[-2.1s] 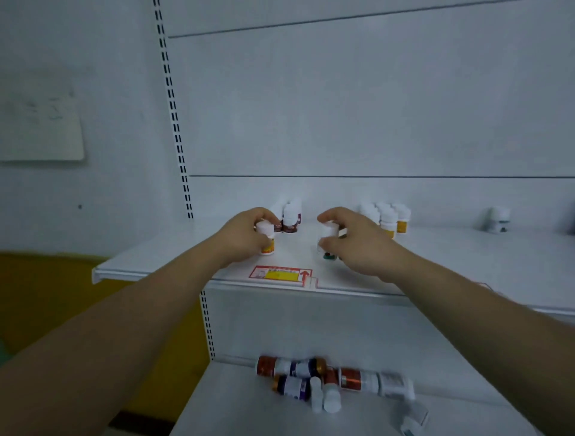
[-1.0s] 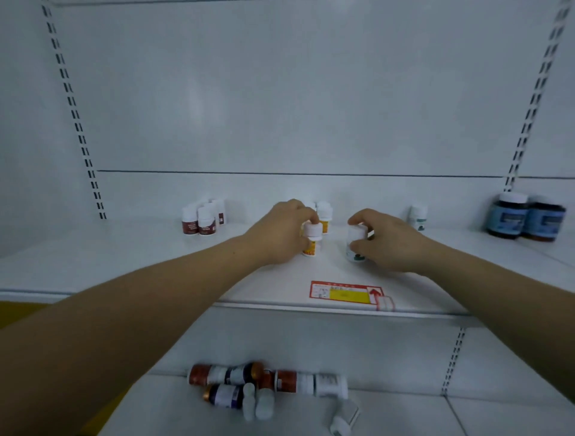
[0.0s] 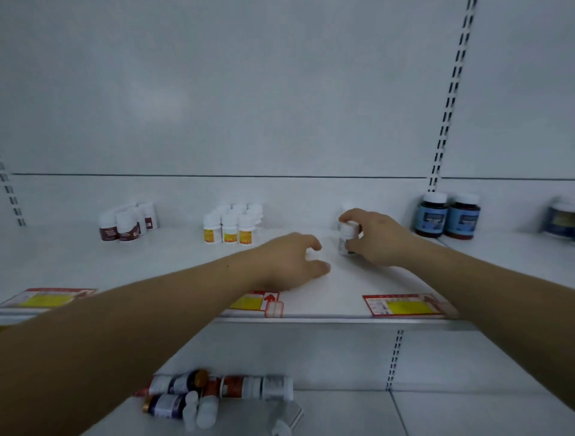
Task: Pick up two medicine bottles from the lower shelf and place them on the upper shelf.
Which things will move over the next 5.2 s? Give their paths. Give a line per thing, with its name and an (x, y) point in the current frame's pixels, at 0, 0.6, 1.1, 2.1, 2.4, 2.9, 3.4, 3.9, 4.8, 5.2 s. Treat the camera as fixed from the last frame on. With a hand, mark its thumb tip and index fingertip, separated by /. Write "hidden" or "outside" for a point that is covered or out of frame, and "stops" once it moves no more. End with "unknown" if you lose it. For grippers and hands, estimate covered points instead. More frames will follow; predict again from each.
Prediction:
small white bottle with green label: (348, 236) (368, 220) (364, 221) stops
white bottle with red label: (208, 404) (208, 404) (208, 404) (208, 404) (208, 404) (212, 402) outside outside outside hidden
white bottle with orange and green label: (287, 419) (287, 419) (287, 419) (287, 419) (287, 419) outside outside outside outside hidden
left hand: (330, 262)/(321, 243) (349, 269)/(338, 248) (335, 258)/(323, 242) outside (211, 429)/(209, 398) (224, 430)/(219, 403) (169, 430)/(169, 417) outside unknown
right hand: (343, 240)/(339, 215) (366, 225)/(375, 210) (360, 220)/(373, 202) outside/(253, 411) (282, 435)/(272, 397) outside/(269, 427) (250, 420)/(238, 435) outside unknown

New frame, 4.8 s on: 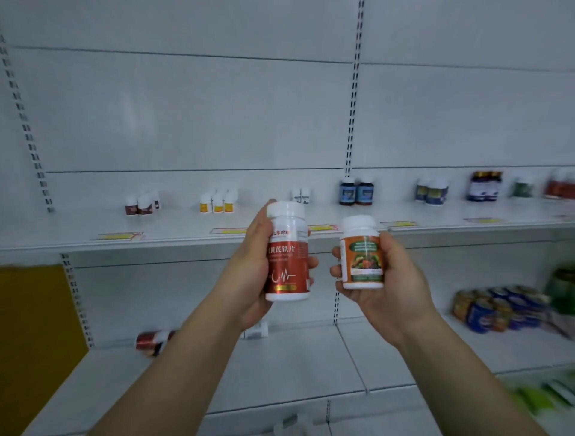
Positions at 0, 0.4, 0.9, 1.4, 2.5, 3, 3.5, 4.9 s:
white bottle with red label: (287, 252) (473, 255) outside outside outside outside outside outside
white bottle with orange and green label: (361, 253) (571, 267) outside outside outside outside outside outside
left hand: (272, 212)/(298, 218) (484, 247)/(476, 204) outside outside outside outside outside outside
right hand: (373, 232)/(339, 242) (572, 243)/(550, 237) outside outside outside outside outside outside

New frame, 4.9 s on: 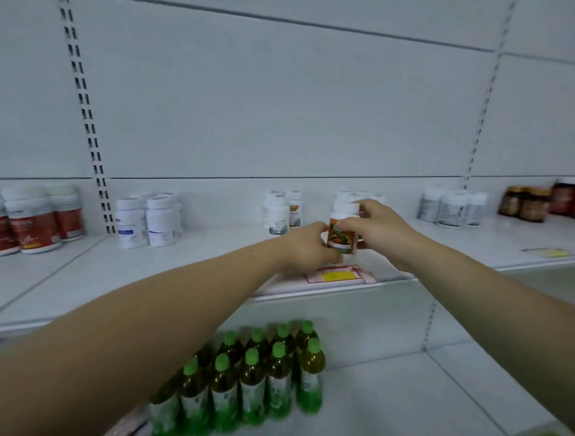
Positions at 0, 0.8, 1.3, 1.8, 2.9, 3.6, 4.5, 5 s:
white bottle with orange and green label: (343, 227) (375, 218) (378, 228) hidden hidden hidden hidden hidden
left hand: (344, 256)/(337, 237) (372, 252)/(355, 240) (344, 235)/(325, 222) outside unknown
right hand: (335, 222)/(340, 210) (365, 219)/(368, 207) (351, 199)/(358, 176) outside unknown

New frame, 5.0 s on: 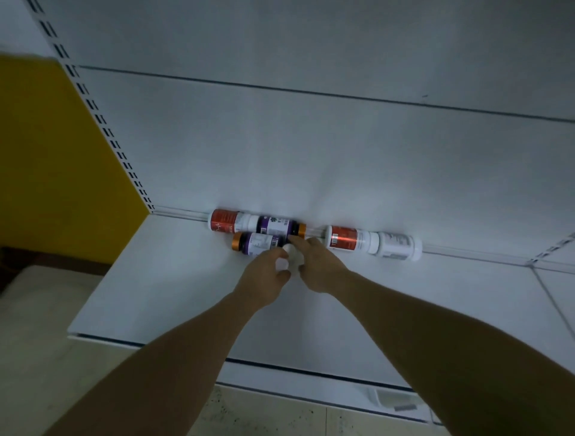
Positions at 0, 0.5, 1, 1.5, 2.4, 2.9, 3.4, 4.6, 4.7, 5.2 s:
small white bottle with green label: (284, 261) (245, 282) hidden hidden hidden hidden outside outside stops
small white bottle with yellow label: (293, 252) (309, 280) outside hidden outside outside stops
left hand: (288, 270)/(288, 258) (237, 291)/(240, 249) unknown
right hand: (299, 264)/(290, 233) (324, 268)/(303, 247) unknown

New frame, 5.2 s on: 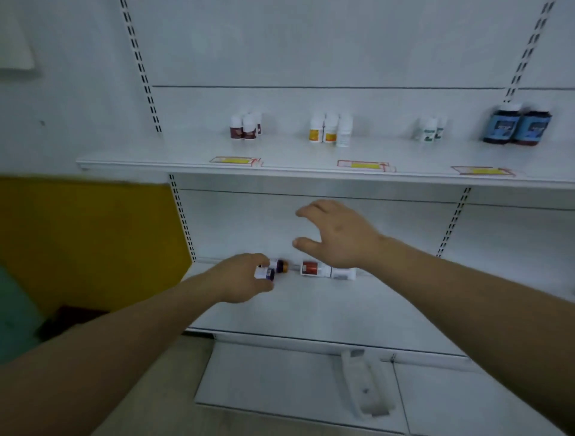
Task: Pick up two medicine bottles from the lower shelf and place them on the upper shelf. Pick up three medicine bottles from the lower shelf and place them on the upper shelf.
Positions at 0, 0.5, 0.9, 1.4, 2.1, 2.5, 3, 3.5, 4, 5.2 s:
purple bottle with orange cap: (264, 273) (264, 273) (262, 274) (250, 291) (260, 298) (535, 323) outside outside outside outside
purple bottle with orange cap: (277, 265) (277, 265) (270, 264) (285, 280) (346, 320) outside outside outside outside outside
left hand: (275, 282)/(271, 264) (259, 285)/(251, 270) (258, 287)/(251, 265) (249, 285)/(243, 278) (251, 270)/(284, 273) (525, 289)/outside outside outside outside outside
right hand: (293, 238)/(296, 206) (278, 259)/(285, 244) (279, 274)/(277, 258) (285, 275)/(289, 261) (346, 284)/(338, 272) outside outside outside outside outside

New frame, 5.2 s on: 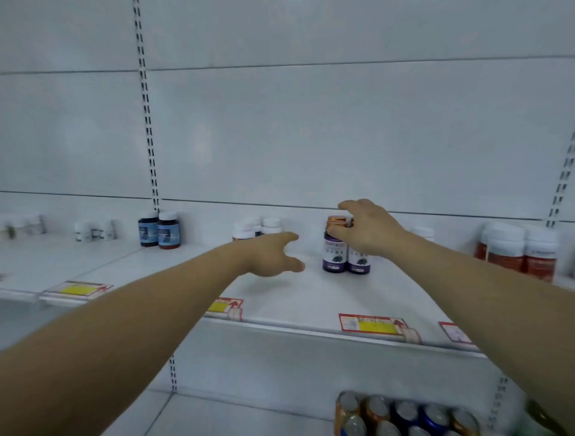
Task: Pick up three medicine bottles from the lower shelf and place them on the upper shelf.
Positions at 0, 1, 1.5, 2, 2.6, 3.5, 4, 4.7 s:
white bottle with red label: (45, 371) (45, 371) (45, 371) (45, 371) (48, 371) outside outside outside
white bottle with gray printed label: (73, 375) (73, 375) (73, 375) (73, 375) (70, 373) (4, 383) (7, 374) outside
left hand: (307, 262)/(297, 234) outside outside outside (27, 379)/(48, 352) outside outside outside
right hand: (328, 226)/(338, 202) outside outside outside/(38, 357) (47, 389)/(74, 359) outside/(12, 368) outside/(12, 364) outside

